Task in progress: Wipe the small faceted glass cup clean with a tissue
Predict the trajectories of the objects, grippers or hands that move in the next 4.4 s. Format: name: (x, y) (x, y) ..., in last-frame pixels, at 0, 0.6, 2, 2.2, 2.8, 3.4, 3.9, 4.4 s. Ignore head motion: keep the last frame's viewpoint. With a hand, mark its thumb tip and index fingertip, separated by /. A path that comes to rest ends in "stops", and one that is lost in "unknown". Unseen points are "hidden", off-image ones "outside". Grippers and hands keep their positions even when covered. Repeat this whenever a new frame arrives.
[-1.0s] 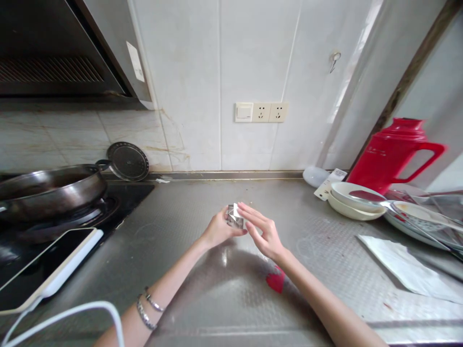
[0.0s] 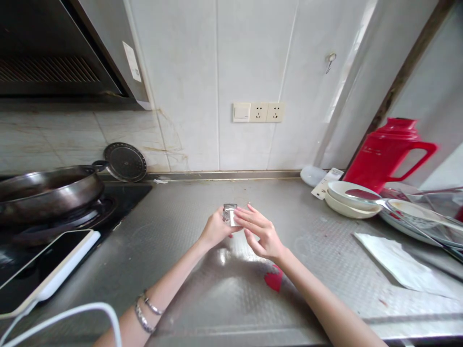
small faceted glass cup: (229, 214) (233, 216) (233, 217) (229, 215) (229, 216) (235, 225) stops
small folded white tissue: (233, 219) (235, 206) (239, 204) (234, 202) (234, 208) (230, 218) stops
left hand: (245, 227)/(237, 212) (247, 229)/(240, 216) (242, 232)/(231, 203) (240, 229)/(226, 201) (235, 230)/(228, 202) (241, 235)/(237, 208) unknown
right hand: (246, 231)/(233, 218) (245, 231)/(235, 205) (240, 216)/(236, 203) (239, 226)/(235, 204) (245, 224)/(235, 209) (244, 230)/(232, 217) stops

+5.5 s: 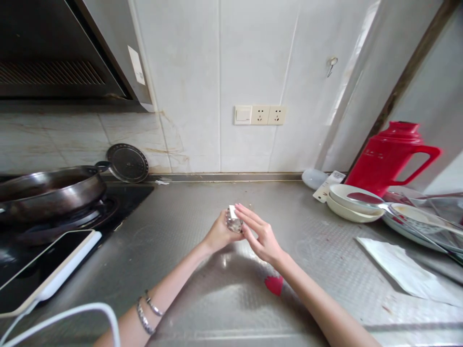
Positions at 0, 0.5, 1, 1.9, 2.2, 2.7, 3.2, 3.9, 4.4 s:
small folded white tissue: (232, 212) (229, 219) (230, 215) (240, 205) (239, 206) (237, 205) (237, 206) (231, 216) (239, 206)
right hand: (244, 227)/(234, 212) (241, 235)/(229, 218) (242, 233)/(231, 217) (234, 233)/(237, 205) (234, 226)/(235, 208) (238, 228)/(236, 207) (242, 228)/(236, 207) (240, 232)/(230, 215) (248, 214)/(238, 205)

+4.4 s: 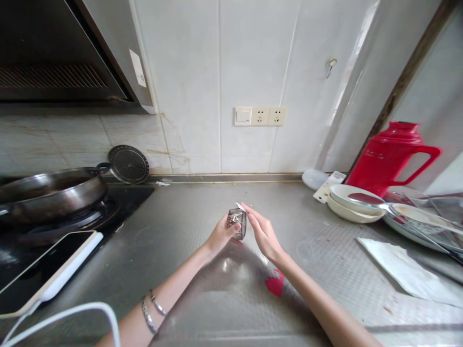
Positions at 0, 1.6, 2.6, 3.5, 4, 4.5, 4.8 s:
small faceted glass cup: (237, 223) (232, 225) (231, 226) (226, 221) (224, 205) (231, 211) (234, 215)
small folded white tissue: (239, 206) (232, 231) (216, 234) (223, 225) (237, 201) (239, 203) (242, 206)
left hand: (241, 225)/(242, 216) (226, 211)/(245, 220) (224, 219)/(238, 225) (218, 214)/(232, 219) (216, 193)/(228, 199) (237, 217)/(232, 199) (244, 230)/(231, 197)
right hand: (248, 215)/(238, 206) (231, 270)/(233, 233) (210, 279)/(217, 233) (228, 249)/(221, 226) (240, 206)/(236, 206) (239, 203)/(236, 207) (241, 207)/(237, 209)

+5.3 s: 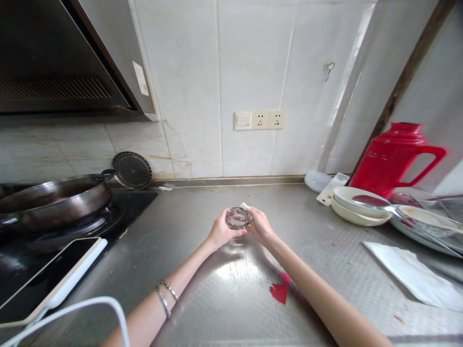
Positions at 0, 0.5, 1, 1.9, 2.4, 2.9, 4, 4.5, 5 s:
left hand: (246, 233)/(235, 210) (245, 230)/(237, 211) (249, 233)/(244, 214) (248, 230)/(240, 210) (244, 226)/(230, 209) (247, 234)/(237, 210) (247, 229)/(236, 210) (245, 229)/(231, 207) (244, 229)/(233, 211)
right hand: (245, 207)/(242, 210) (246, 204)/(237, 204) (254, 201)/(242, 210) (254, 201)/(243, 205) (245, 210)/(238, 208) (249, 207)/(240, 208) (248, 208)/(241, 208) stops

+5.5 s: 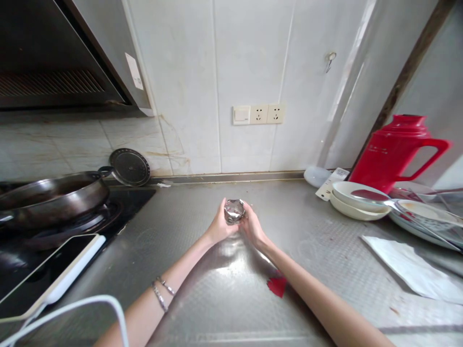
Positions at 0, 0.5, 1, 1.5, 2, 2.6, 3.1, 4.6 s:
small folded white tissue: (242, 201) (239, 203) (237, 206) (239, 202) (243, 201) (241, 200) (245, 198) (232, 208)
left hand: (241, 225)/(228, 199) (242, 226)/(231, 206) (237, 221)/(222, 200) (239, 224)/(227, 200) (239, 224)/(230, 199) (243, 223)/(229, 202) (240, 220)/(231, 199) (242, 238)/(239, 209)

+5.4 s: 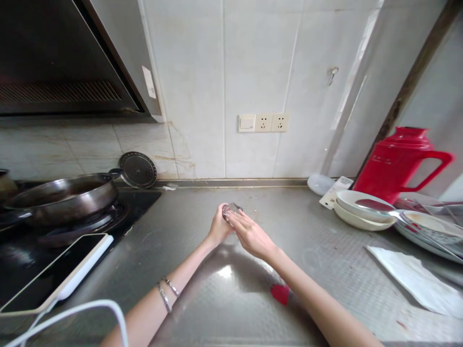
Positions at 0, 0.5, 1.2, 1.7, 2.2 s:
small faceted glass cup: (231, 211) (237, 220) (233, 215) (240, 223) (232, 214)
small folded white tissue: (236, 208) (236, 205) (234, 220) (243, 204) (240, 206)
left hand: (241, 226)/(228, 205) (246, 234)/(234, 203) (243, 230)/(232, 205) (246, 240)/(242, 213) (241, 225)/(231, 206)
right hand: (238, 228)/(223, 216) (246, 218)/(234, 207) (245, 222)/(231, 223) (253, 209)/(242, 206) (249, 214)/(237, 209)

